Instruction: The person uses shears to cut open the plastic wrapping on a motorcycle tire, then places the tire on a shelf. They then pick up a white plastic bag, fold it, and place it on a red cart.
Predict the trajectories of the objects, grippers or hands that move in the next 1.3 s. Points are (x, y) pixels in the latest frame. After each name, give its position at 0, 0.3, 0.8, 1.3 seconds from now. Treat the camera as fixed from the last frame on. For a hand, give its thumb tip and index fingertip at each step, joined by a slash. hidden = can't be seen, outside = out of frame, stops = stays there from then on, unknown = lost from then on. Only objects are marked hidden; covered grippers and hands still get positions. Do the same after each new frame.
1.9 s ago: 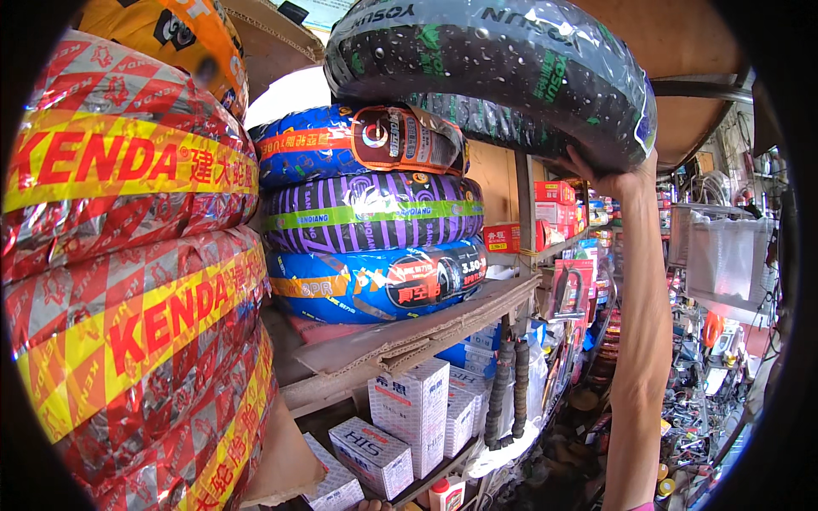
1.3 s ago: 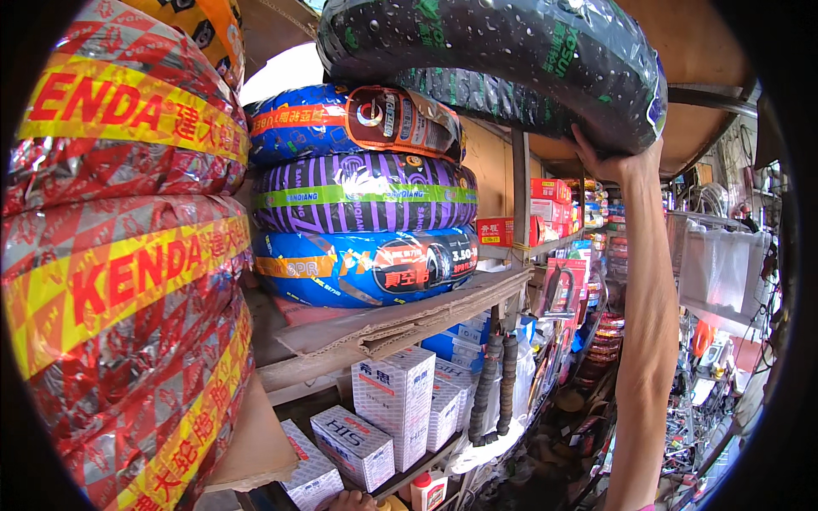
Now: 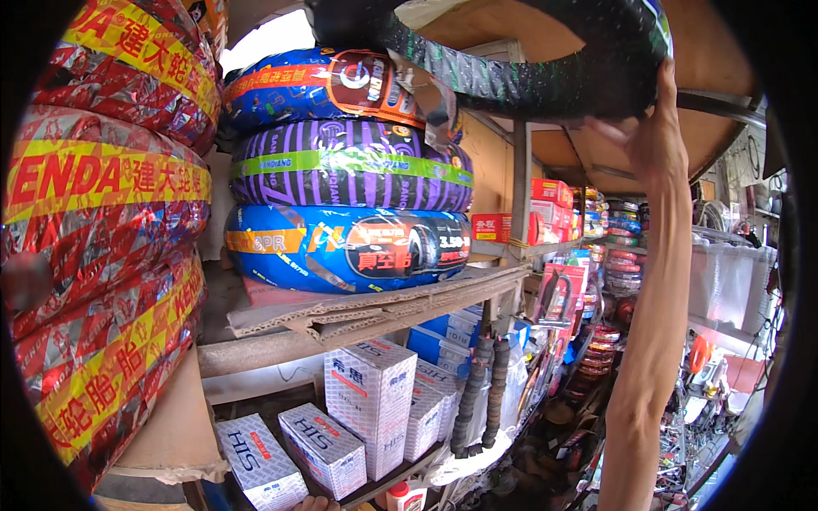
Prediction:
black plastic-wrapped motorcycle tire: (498, 45) (486, 47) (394, 24) (414, 40)
right hand: (659, 66)/(630, 65) (588, 96)/(624, 65) (429, 77)/outside (508, 97)/(541, 8)

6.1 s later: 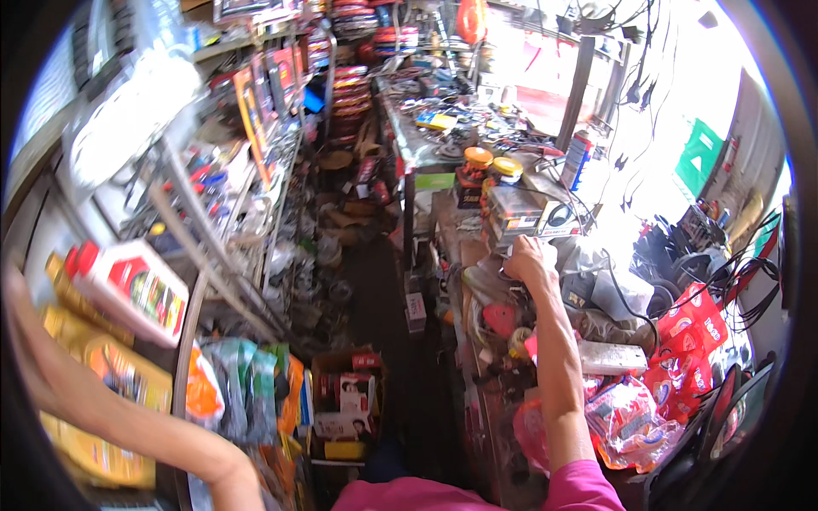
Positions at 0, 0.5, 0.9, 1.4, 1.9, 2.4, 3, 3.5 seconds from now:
yellow-handled shears: hidden (462, 235) (435, 290) (422, 219) (440, 143) (445, 138) stops
left hand: (27, 293)/(22, 270) (444, 311)/(451, 273) (436, 331)/(444, 297) (439, 259)/(423, 224) (444, 175)/(428, 146) (451, 163)/(437, 136) stops
right hand: (513, 265)/(517, 255) (472, 263)/(489, 264) (453, 321)/(460, 314) (472, 323)/(471, 322) (450, 245)/(450, 249) (443, 235)/(446, 241) (453, 262)/(460, 267) (452, 257)/(459, 264)

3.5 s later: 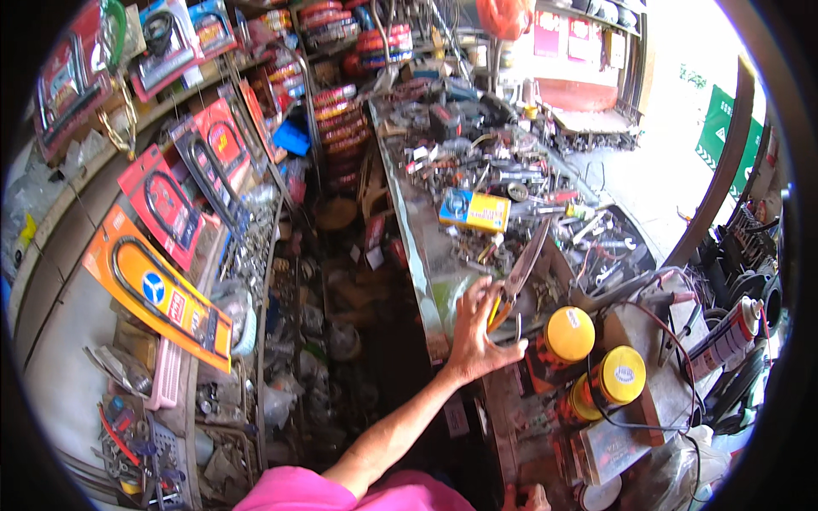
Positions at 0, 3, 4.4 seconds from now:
yellow-handled shears: (510, 289) (613, 337) hidden
left hand: (521, 342)/(499, 282) (624, 334)/(629, 296) unknown
right hand: (509, 486)/(517, 492) outside unknown

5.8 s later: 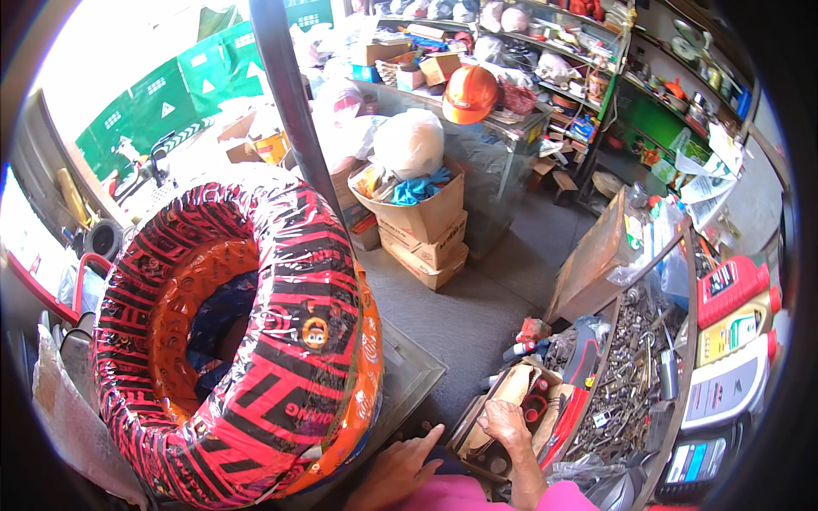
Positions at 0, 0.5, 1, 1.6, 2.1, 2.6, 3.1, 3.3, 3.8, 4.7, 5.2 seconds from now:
left hand: (441, 462)/(438, 427) (484, 360)/(478, 352) (489, 241)/(467, 239) (384, 237)/(392, 231) (294, 145)/(276, 153) (289, 272)/(287, 288) (304, 268)/(311, 276) (274, 267)/(281, 277) (199, 285)/(205, 294) (171, 305)/(179, 307) (136, 347)/(142, 348)
right hand: (480, 417)/(489, 413) (484, 361)/(492, 356) (538, 260)/(542, 257) (389, 230)/(375, 224) (316, 178)/(297, 200) (277, 133)/(271, 142) (249, 180)/(251, 187) (223, 199)/(229, 205) (185, 220)/(188, 218) (114, 276)/(115, 275) (103, 316)/(105, 315)

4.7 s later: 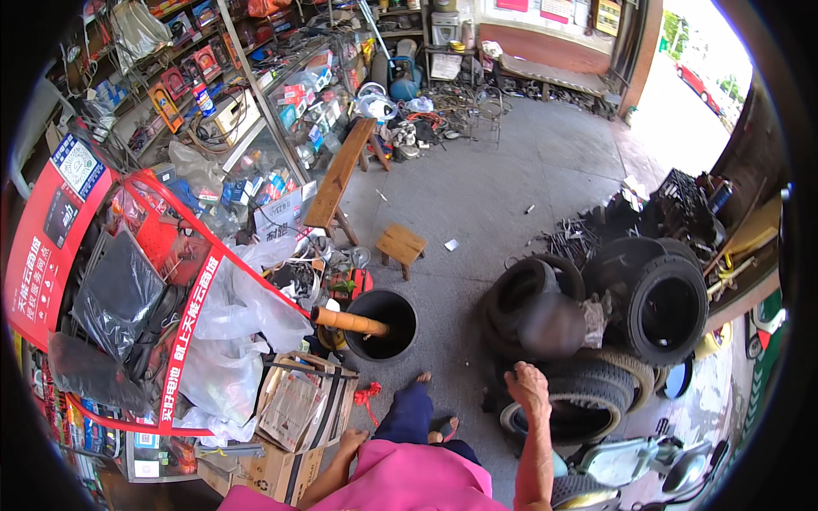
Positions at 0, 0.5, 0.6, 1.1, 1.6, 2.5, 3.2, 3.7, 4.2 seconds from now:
white plastic bag: (234, 339) (234, 339) (234, 339) (234, 339) (234, 339) (234, 339) (234, 339) (259, 320) (279, 301)
left hand: (365, 430)/(360, 433) (387, 326)/(382, 334) (385, 288)/(380, 296) (398, 292)/(394, 303) (421, 212)/(414, 224) (415, 180)/(418, 188) (321, 275)/(300, 301) (275, 345)/(273, 348) (307, 289)/(319, 288)
right hand: (506, 377)/(516, 374) (496, 279)/(502, 283) (506, 261)/(512, 268) (522, 258)/(526, 262) (483, 145)/(485, 146) (436, 146)/(439, 147) (429, 163)/(427, 169) (376, 193)/(378, 195) (383, 181)/(386, 181)

